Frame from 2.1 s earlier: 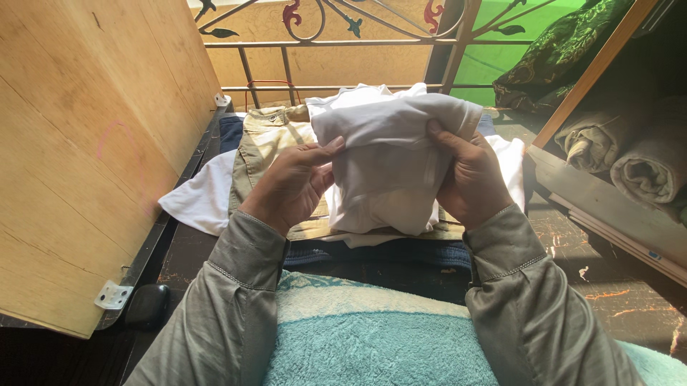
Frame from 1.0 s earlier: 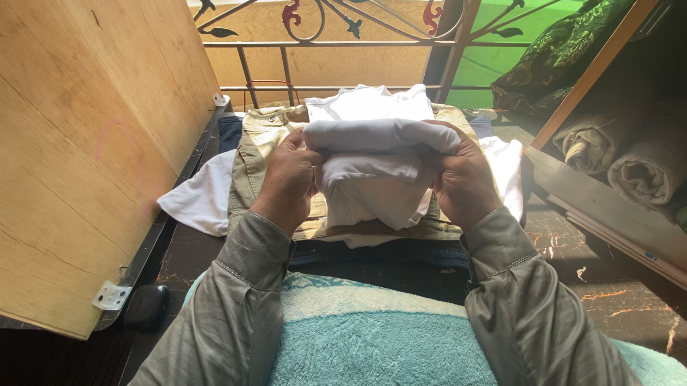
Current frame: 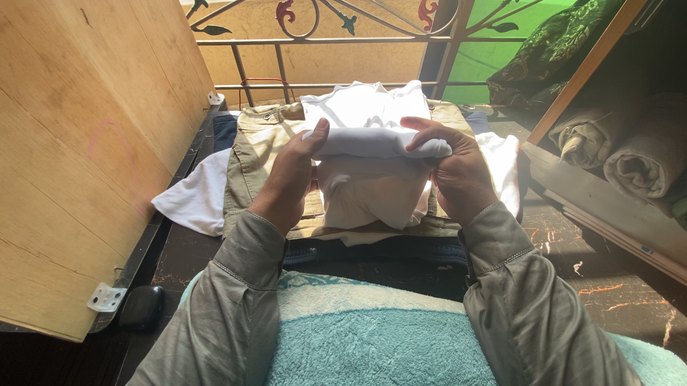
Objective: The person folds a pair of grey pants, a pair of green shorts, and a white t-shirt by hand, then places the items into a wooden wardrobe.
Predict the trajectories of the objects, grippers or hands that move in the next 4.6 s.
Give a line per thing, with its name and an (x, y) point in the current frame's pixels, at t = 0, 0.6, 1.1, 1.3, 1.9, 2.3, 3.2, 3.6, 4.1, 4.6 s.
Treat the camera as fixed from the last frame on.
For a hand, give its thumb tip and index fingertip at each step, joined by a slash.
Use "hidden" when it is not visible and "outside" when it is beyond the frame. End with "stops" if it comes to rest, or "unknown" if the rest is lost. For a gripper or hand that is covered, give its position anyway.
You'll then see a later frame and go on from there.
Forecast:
white t-shirt: (374, 152) (381, 149) (378, 134) (372, 135) (388, 132) (395, 128) (383, 142) (380, 150) (390, 138) (388, 128)
left hand: (322, 124)/(337, 137) (333, 154)/(329, 109) (327, 139)/(309, 91) (325, 140)/(303, 88) (336, 132)/(352, 131) (346, 131)/(360, 117) (317, 115)/(350, 128) (331, 125)/(352, 129) (332, 127)/(346, 103) (346, 136)/(336, 101)
right hand: (415, 151)/(413, 146) (434, 145)/(435, 106) (433, 136)/(410, 122) (420, 137)/(400, 126) (428, 125)/(420, 101) (434, 120)/(423, 100) (427, 139)/(420, 119) (434, 136)/(416, 138) (459, 117)/(428, 114) (462, 131)/(420, 107)

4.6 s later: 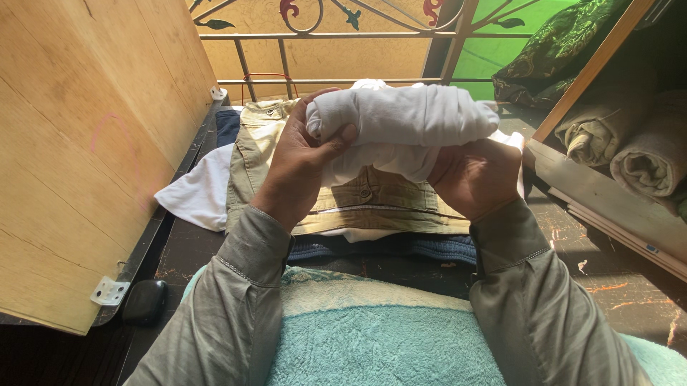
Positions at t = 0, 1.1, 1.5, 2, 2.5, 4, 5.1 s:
white t-shirt: (395, 123) (395, 126) (397, 115) (390, 136) (390, 140) (389, 129) (381, 123)
left hand: (352, 130)/(342, 95) (363, 147)/(376, 134) (345, 118)/(367, 107) (336, 108)/(368, 110) (343, 116)/(368, 118) (360, 139)/(348, 86) (340, 114)/(361, 109)
right hand: (470, 126)/(427, 102) (443, 130)/(434, 102) (450, 121)/(448, 90) (433, 134)/(434, 99) (440, 124)/(435, 109) (457, 107)/(415, 101) (434, 119)/(423, 102)

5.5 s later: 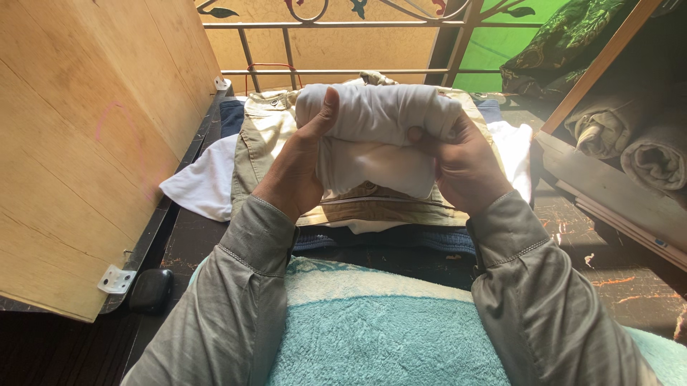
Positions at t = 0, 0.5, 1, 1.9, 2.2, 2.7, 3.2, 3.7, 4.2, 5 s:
white t-shirt: (378, 127) (370, 110) (368, 188) (375, 181) (376, 180) (375, 178) (376, 182) (379, 181) (377, 177) (377, 172)
left hand: (330, 95)/(362, 104) (332, 97)/(310, 69) (344, 152)/(344, 139) (349, 154)/(326, 140) (351, 156)/(328, 143) (350, 155)/(326, 141) (351, 158)/(328, 146) (354, 157)/(330, 143) (340, 153)/(344, 142) (334, 139)/(347, 137)
right hand: (414, 134)/(411, 107) (406, 127)/(412, 86) (415, 176)/(403, 140) (406, 174)/(402, 146) (408, 174)/(402, 147) (412, 176)/(404, 145) (415, 181)/(403, 148) (409, 173)/(410, 142) (411, 163)/(414, 141) (412, 160)/(419, 134)

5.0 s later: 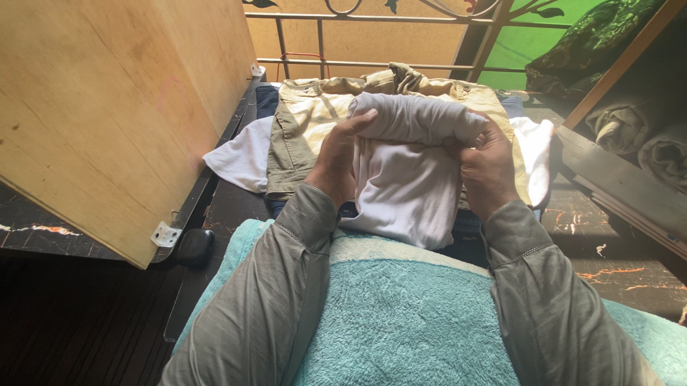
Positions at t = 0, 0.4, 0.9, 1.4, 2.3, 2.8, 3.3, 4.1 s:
white t-shirt: (410, 148) (415, 148) (414, 148) (412, 150) (417, 146) (424, 132) stops
left hand: (376, 114)/(385, 114) (394, 119)/(380, 117) (362, 94)/(392, 112) (372, 95)/(406, 117) (391, 121)/(399, 121) (387, 126)/(394, 102) (389, 123)/(385, 94) (401, 133)/(368, 60)
right hand: (444, 140)/(453, 115) (450, 141)/(455, 115) (448, 138)/(451, 112) (450, 143)/(455, 121) (462, 142)/(466, 121) (460, 137)/(446, 119) (478, 119)/(446, 114) (466, 112)/(442, 107)

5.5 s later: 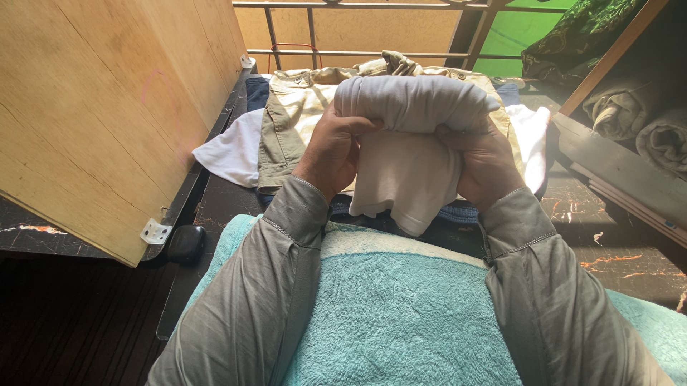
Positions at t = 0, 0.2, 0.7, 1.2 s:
left hand: (374, 122)/(373, 93) (374, 111)/(389, 106) (370, 94)/(388, 105) (356, 84)/(385, 102)

